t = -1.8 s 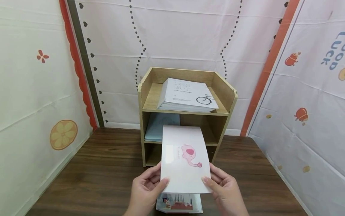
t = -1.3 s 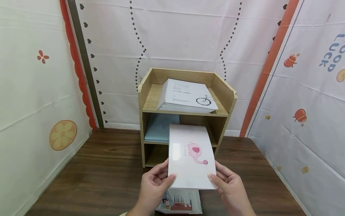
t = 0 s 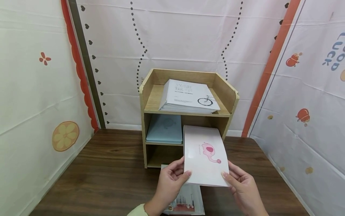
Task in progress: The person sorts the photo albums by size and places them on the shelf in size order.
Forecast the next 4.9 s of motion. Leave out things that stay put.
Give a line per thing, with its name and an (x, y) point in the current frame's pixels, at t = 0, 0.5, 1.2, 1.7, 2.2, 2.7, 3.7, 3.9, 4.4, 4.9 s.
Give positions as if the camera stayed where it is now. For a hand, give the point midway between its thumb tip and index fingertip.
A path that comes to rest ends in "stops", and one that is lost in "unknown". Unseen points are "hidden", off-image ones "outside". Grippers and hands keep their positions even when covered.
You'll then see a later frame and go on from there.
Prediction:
stack of pink elephant photo albums: (205, 154) (205, 154) (204, 152) (204, 151) (204, 149) (204, 147) (204, 144) (204, 143) (203, 142) (203, 140)
left hand: (187, 165) (189, 164) (188, 162) (188, 160) (188, 159) (188, 157) (187, 153) (187, 152) (187, 151) (187, 149)
right hand: (222, 168) (223, 167) (222, 165) (222, 163) (222, 161) (221, 159) (220, 154) (220, 153) (219, 151) (219, 149)

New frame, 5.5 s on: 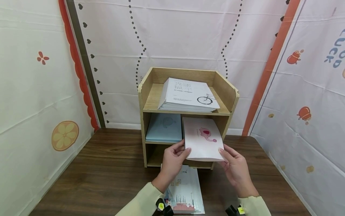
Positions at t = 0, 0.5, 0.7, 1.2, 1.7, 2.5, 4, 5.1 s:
stack of pink elephant photo albums: (202, 137) (202, 136) (201, 136) (202, 135) (202, 135) (202, 134) (201, 130) (200, 128)

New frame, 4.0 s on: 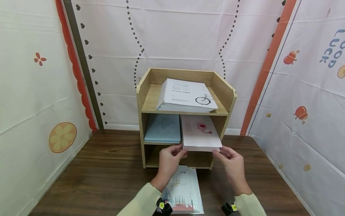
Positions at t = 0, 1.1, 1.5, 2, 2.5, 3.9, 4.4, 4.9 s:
left hand: (184, 148) (183, 147) (183, 147) (183, 147) (183, 146) (179, 151) (175, 158) (169, 164)
right hand: (214, 149) (215, 147) (214, 147) (214, 146) (214, 146) (207, 150) (202, 156) (199, 164)

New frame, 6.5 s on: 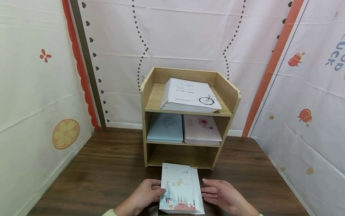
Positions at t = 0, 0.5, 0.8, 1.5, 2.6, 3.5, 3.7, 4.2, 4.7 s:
stack of small tent-print photo albums: (181, 187) (183, 186) (183, 185) (183, 182) (182, 177) (182, 177) (182, 177) (182, 176) (182, 174)
left hand: (162, 189) (165, 187) (166, 187) (165, 184) (162, 187) (162, 187) (162, 187) (164, 186) (165, 182)
right hand: (203, 184) (202, 184) (201, 185) (199, 184) (196, 188) (195, 188) (195, 188) (195, 187) (194, 184)

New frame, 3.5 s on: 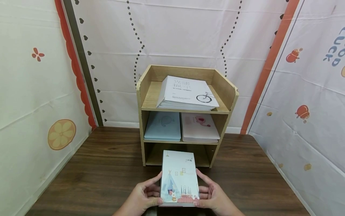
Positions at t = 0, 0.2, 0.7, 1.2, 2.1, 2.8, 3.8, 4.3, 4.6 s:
stack of small tent-print photo albums: (180, 176) (179, 176) (180, 175) (180, 173) (179, 172) (178, 170) (179, 167) stops
left hand: (160, 186) (160, 186) (162, 185) (163, 181) (163, 179) (164, 177) (165, 175) stops
right hand: (193, 187) (193, 187) (194, 185) (192, 183) (191, 182) (190, 182) (190, 179) stops

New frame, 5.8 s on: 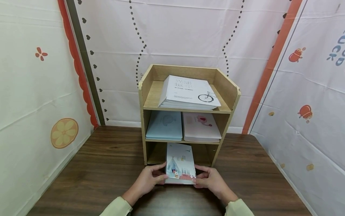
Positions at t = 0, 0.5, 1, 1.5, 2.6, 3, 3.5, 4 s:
stack of small tent-print photo albums: (180, 161) (180, 160) (180, 159) (180, 158) (180, 156) stops
left hand: (166, 170) (166, 169) (165, 167) (166, 166) (166, 163) (166, 162) stops
right hand: (191, 175) (192, 173) (192, 172) (191, 171) (191, 168) (191, 167) stops

